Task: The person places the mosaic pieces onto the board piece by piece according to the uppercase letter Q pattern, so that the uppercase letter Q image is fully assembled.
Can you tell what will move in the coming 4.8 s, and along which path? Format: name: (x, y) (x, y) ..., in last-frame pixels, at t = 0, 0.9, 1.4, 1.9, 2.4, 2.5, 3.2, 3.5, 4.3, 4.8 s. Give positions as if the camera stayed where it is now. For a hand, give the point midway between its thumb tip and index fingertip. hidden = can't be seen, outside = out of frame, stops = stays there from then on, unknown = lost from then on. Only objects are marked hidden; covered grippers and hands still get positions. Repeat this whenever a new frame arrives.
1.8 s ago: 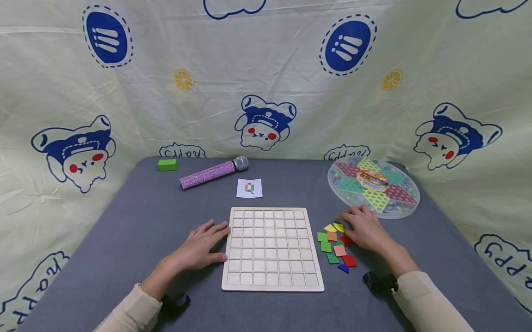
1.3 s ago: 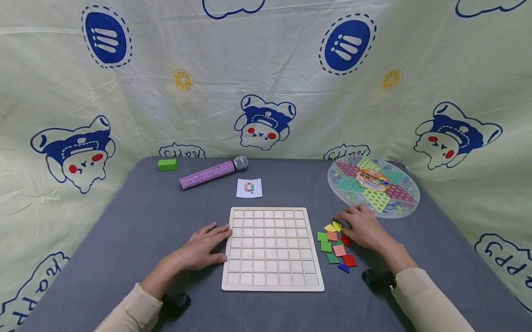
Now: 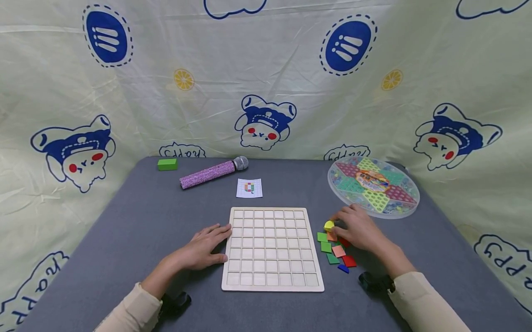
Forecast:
yellow trapezoid tile: (329, 225) (277, 221) (261, 221) stops
right hand: (339, 224) (288, 221) (273, 220) (270, 222) (270, 222) (272, 220) (320, 228) (338, 236) (358, 261) (359, 262)

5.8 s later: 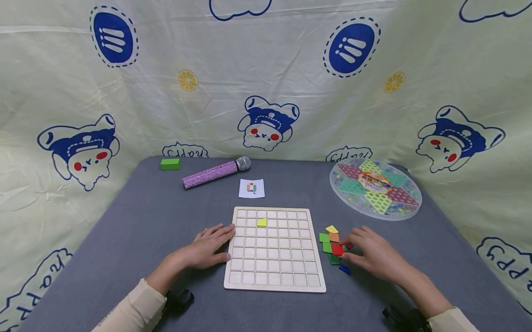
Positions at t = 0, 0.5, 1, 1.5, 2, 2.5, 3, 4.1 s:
red square tile: (338, 250) (298, 232) (278, 224) (273, 222) stops
right hand: (348, 250) (312, 233) (291, 224) (286, 221) (284, 223) (287, 221) (315, 219) (341, 229)

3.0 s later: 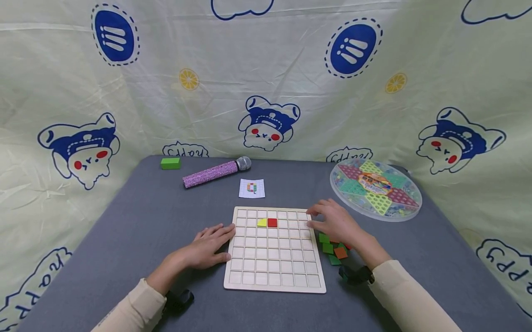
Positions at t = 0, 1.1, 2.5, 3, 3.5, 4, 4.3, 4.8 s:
yellow trapezoid tile: (333, 229) (333, 229) (323, 226) (321, 225) (298, 222) (283, 222) stops
right hand: (315, 219) (342, 229) (332, 227) (328, 226) (306, 224) (292, 222) stops

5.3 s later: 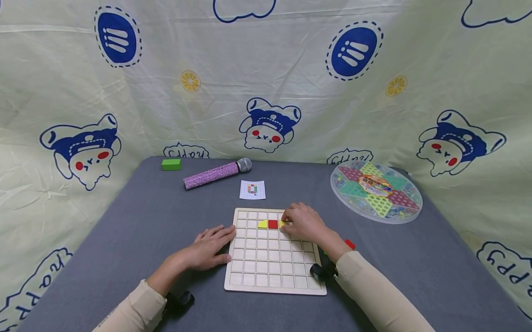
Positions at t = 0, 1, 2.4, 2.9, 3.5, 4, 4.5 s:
light green square tile: (328, 250) (328, 250) (327, 250) (323, 249) (297, 237) (285, 231) (284, 233)
right hand: (291, 224) (342, 238) (337, 253) (333, 252) (308, 237) (296, 231) (295, 234)

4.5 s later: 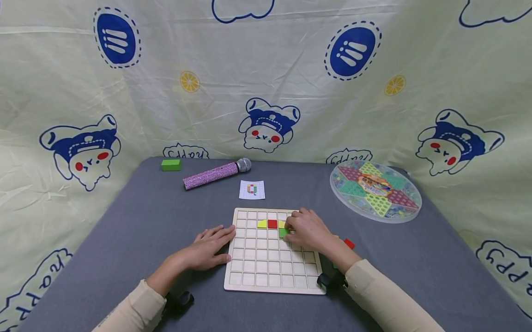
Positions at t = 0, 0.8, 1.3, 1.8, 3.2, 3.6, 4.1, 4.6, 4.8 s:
light green square tile: (323, 239) (323, 239) (323, 239) (324, 240) (306, 240) (291, 242) (285, 243) stops
right hand: (295, 233) (308, 228) (329, 236) (333, 240) (317, 241) (302, 242) stops

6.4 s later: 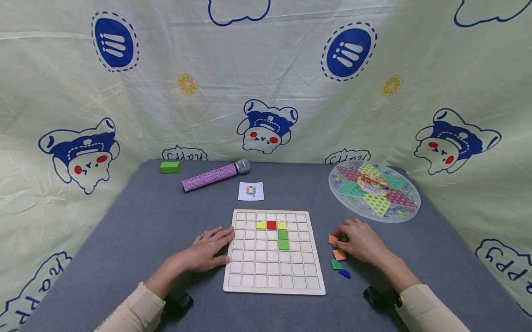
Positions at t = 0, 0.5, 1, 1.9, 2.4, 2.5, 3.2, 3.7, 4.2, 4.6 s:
orange square tile: (332, 240) (332, 239) (310, 233) (262, 233) stops
right hand: (341, 238) (341, 239) (318, 234) (272, 232) (271, 233) (271, 233) (279, 233) (308, 236) (335, 244) (343, 251)

